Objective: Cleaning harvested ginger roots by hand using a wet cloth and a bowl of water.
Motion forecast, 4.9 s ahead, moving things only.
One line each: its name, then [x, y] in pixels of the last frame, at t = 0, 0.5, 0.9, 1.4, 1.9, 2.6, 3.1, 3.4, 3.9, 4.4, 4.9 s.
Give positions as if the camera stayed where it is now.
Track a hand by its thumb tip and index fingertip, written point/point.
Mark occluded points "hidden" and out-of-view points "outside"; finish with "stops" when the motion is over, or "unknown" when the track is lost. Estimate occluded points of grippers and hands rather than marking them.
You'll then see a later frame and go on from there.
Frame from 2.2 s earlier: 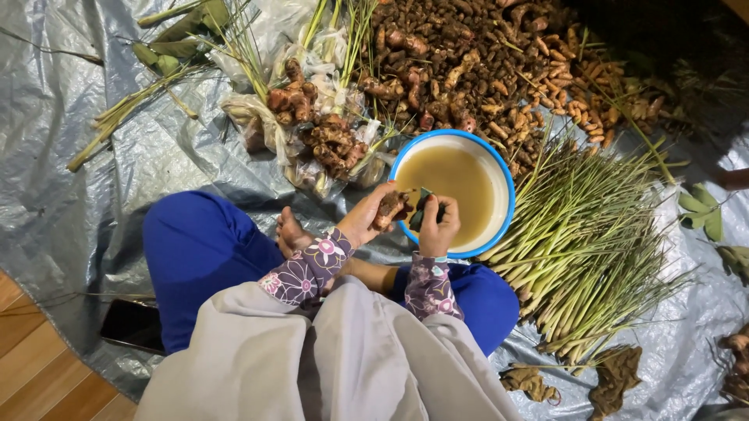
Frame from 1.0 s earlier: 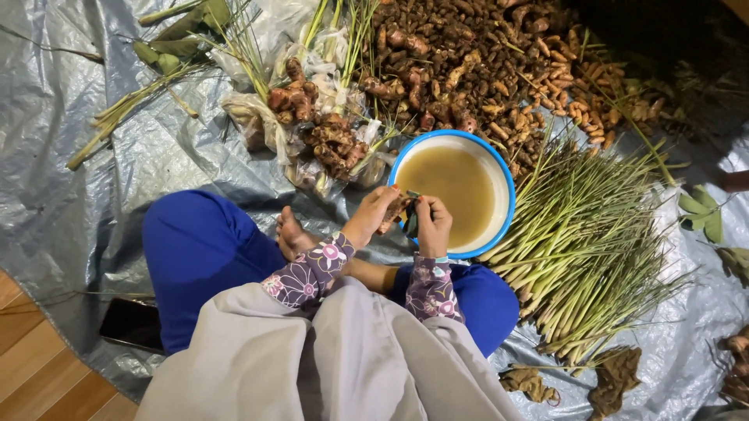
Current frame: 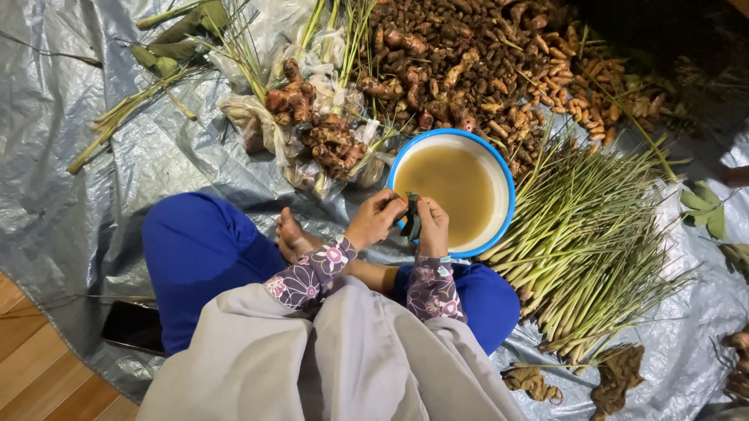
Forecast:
knobby brown ginger root: [396, 208] [386, 204] [381, 194] [390, 209] [388, 200] [391, 208] [392, 207] [394, 216] [391, 212] [393, 217] [388, 212]
dark green wet cloth: [412, 218] [395, 212] [395, 222] [406, 214] [407, 221] [421, 213] [405, 216] [417, 217] stops
left hand: [403, 203]/[401, 208] [386, 178]/[392, 189] [373, 168]/[388, 181] [392, 186]/[394, 199] [382, 170]/[383, 168] [380, 175]/[393, 202] [386, 179]/[400, 192] [396, 187]/[404, 207] [391, 178]/[392, 201] [395, 192]/[392, 211] [395, 175]/[398, 200]
right hand: [424, 200]/[417, 205] [399, 208]/[396, 199] [400, 215]/[397, 211] [409, 204]/[408, 202] [399, 209]/[400, 206] [428, 202]/[427, 200] [406, 207]/[406, 203] [419, 205]/[418, 201] stops

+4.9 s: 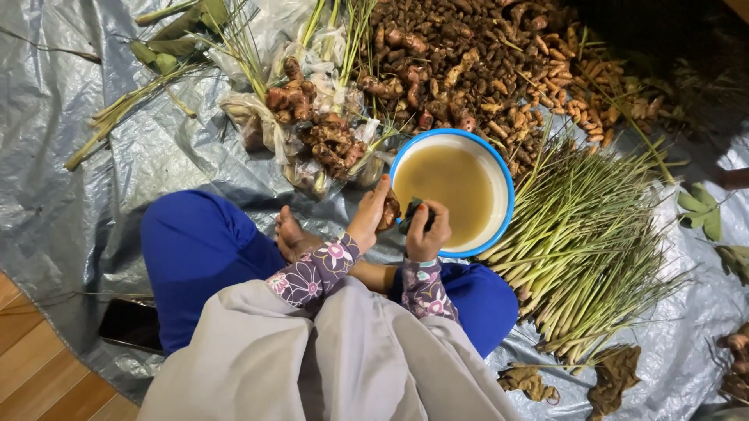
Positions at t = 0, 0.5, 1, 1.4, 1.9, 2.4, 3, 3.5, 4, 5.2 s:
dark green wet cloth: [417, 215] [410, 213] [420, 209] [402, 224] [405, 211] [426, 207] [406, 214] [421, 208] [400, 221] [416, 217]
left hand: [396, 173]/[399, 198] [398, 180]/[405, 194] [393, 188]/[401, 203] [382, 175]/[390, 181] [387, 176]/[390, 178] [379, 175]/[396, 196] [394, 186]/[397, 195] [416, 210]/[403, 201] [382, 177]/[395, 188] [385, 173]/[396, 188]
right hand: [423, 207]/[422, 202] [416, 202]/[415, 198] [427, 198]/[426, 195] [394, 211]/[395, 208] [410, 204]/[408, 199] [439, 197]/[436, 194] [411, 205]/[409, 202] [425, 199]/[424, 195] [395, 208]/[394, 206] [424, 209]/[423, 204]

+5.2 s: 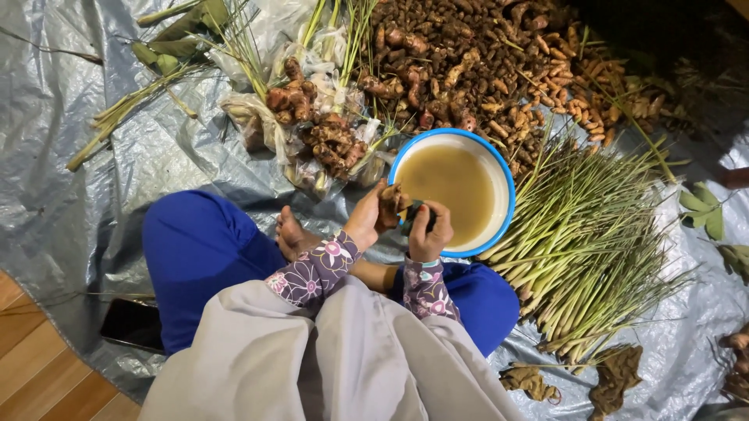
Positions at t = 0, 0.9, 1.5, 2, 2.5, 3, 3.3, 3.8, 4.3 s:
knobby brown ginger root: [392, 205] [401, 217] [391, 202] [390, 211] [380, 185] [354, 89] hidden hidden hidden
dark green wet cloth: [415, 216] [418, 211] [402, 222] [410, 213] [437, 208] [440, 201] stops
left hand: [384, 173]/[396, 188] [393, 192]/[400, 215] [378, 178]/[381, 183] [376, 181]/[390, 210] [375, 158]/[386, 170] [354, 97]/[345, 81] [341, 94]/[334, 85] [335, 89]/[330, 84] [333, 96]/[327, 90]
right hand: [423, 208]/[423, 204] [422, 201]/[421, 198] [394, 210]/[393, 206] [413, 205]/[413, 201] [451, 194]/[447, 192] [454, 188]/[451, 187] stops

